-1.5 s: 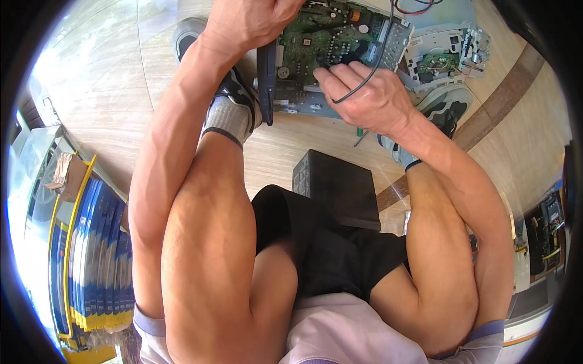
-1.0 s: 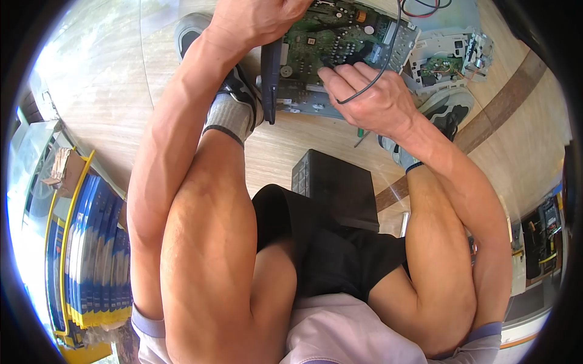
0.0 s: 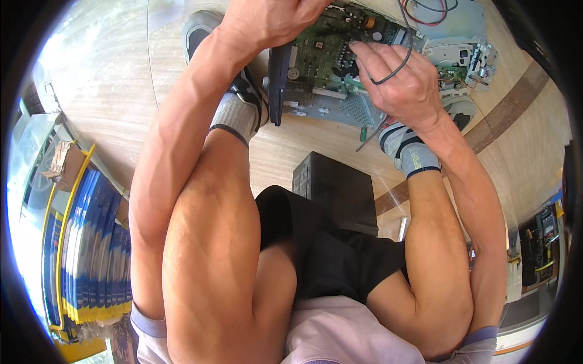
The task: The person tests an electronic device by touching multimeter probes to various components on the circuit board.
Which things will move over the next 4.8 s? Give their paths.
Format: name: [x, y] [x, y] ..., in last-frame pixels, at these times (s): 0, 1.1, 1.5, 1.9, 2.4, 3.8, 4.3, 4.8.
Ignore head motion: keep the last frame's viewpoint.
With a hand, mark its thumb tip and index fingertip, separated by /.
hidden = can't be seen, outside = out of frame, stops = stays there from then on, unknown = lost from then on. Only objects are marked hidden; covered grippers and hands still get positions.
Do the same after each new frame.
black multimeter probe: [364, 69] [365, 69] [365, 69] [365, 68] [365, 61] [392, 81] stops
right hand: [368, 61]/[356, 44] [366, 63]/[358, 46] [366, 63]/[358, 46] [364, 61]/[357, 45] [366, 55]/[357, 38] [391, 75]/[383, 60] stops

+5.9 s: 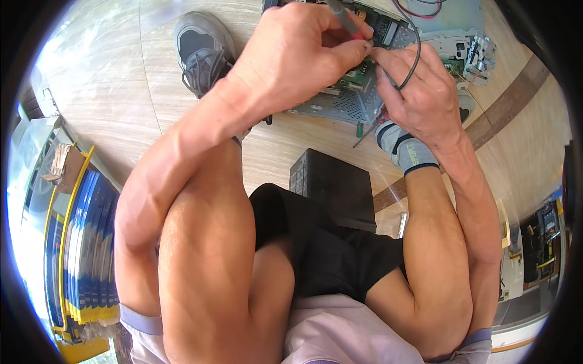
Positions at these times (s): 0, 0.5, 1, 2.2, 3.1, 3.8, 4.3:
red multimeter probe: [346, 20] [338, 24] [334, 40] [339, 39] [344, 42] [337, 34] [338, 33]
black multimeter probe: [387, 76] [388, 83] [405, 90] [395, 85] [391, 79] [389, 90] [383, 85]
left hand: [363, 46]/[362, 43] [361, 35]/[360, 23] [358, 49]/[352, 37] [357, 43]/[356, 31] [357, 46]/[360, 34] [352, 41]/[349, 30] [351, 35]/[352, 23]
right hand: [385, 68]/[377, 54] [391, 78]/[381, 61] [401, 85]/[397, 69] [397, 84]/[392, 62] [394, 76]/[386, 56] [386, 85]/[384, 68] [386, 82]/[376, 63]

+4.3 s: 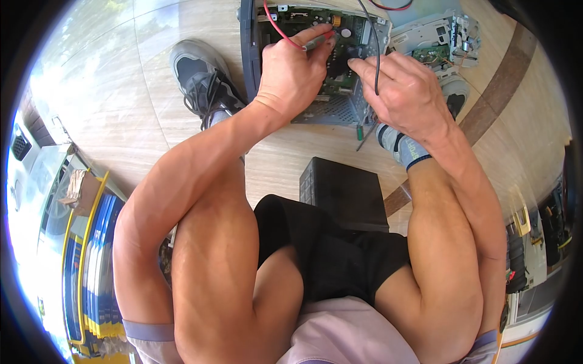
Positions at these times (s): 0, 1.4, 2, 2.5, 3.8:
right hand: [370, 80]/[355, 63] [366, 88]/[355, 68] [371, 85]/[355, 67] [364, 89]/[354, 67] [362, 90]/[350, 73]

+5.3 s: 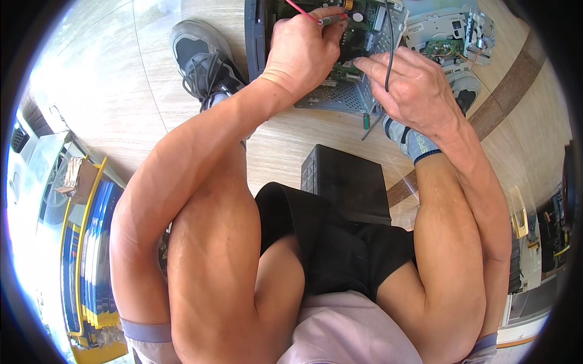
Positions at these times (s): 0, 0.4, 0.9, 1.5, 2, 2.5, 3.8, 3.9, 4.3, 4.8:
black multimeter probe: [378, 82] [378, 83] [376, 82] [374, 81] [375, 79] [375, 75] [375, 62] [375, 63] [374, 62] [385, 55]
right hand: [373, 79]/[362, 65] [369, 80]/[366, 70] [369, 79]/[363, 67] [378, 80]/[360, 63] [369, 75]/[357, 59] [377, 71]/[359, 53] [379, 58]/[360, 37] [379, 58]/[360, 37] [378, 57]/[361, 36] [384, 52]/[370, 28]

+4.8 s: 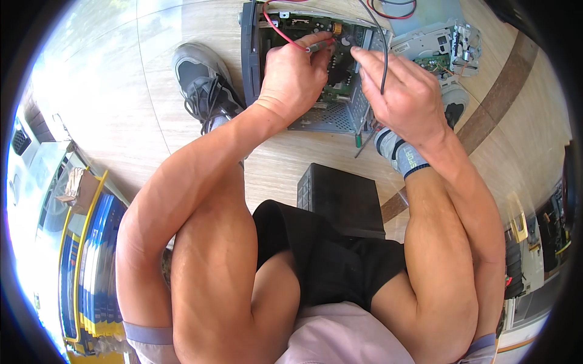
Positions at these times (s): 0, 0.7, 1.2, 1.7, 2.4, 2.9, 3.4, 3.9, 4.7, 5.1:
red multimeter probe: [320, 45] [316, 42] [315, 40] [309, 40] [308, 43] [311, 42] stops
black multimeter probe: [371, 78] [370, 72] [371, 74] [368, 72] [367, 67] stops

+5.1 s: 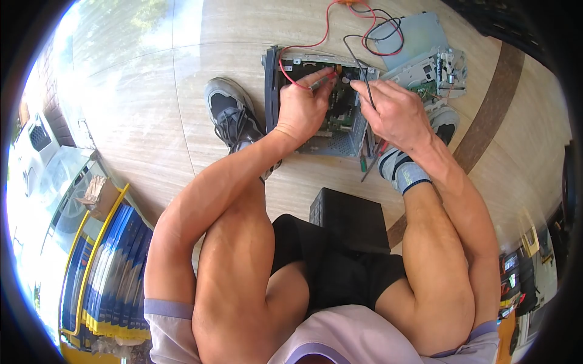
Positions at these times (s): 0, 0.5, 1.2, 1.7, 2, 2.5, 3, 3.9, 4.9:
red multimeter probe: [322, 81] [322, 83] [321, 83] [324, 84] [330, 90] [313, 105] [320, 106] [300, 84] [280, 98]
black multimeter probe: [365, 100] [362, 97] [363, 97] [364, 95] [366, 96] [366, 95] [367, 97] [376, 88] [368, 104]
left hand: [330, 83]/[329, 74] [331, 82]/[332, 69] [331, 83]/[331, 73] [332, 82]/[332, 70] [339, 92]/[337, 81] [330, 100]/[330, 92] [329, 97]/[320, 80] [318, 78]/[322, 83] [295, 87]/[302, 106]
right hand: [366, 99]/[357, 83] [363, 99]/[358, 86] [360, 94]/[360, 88] [362, 95]/[357, 81] [361, 96]/[356, 81] [361, 95]/[353, 78] [361, 96]/[352, 81] [376, 92]/[368, 84] [374, 95]/[366, 100]

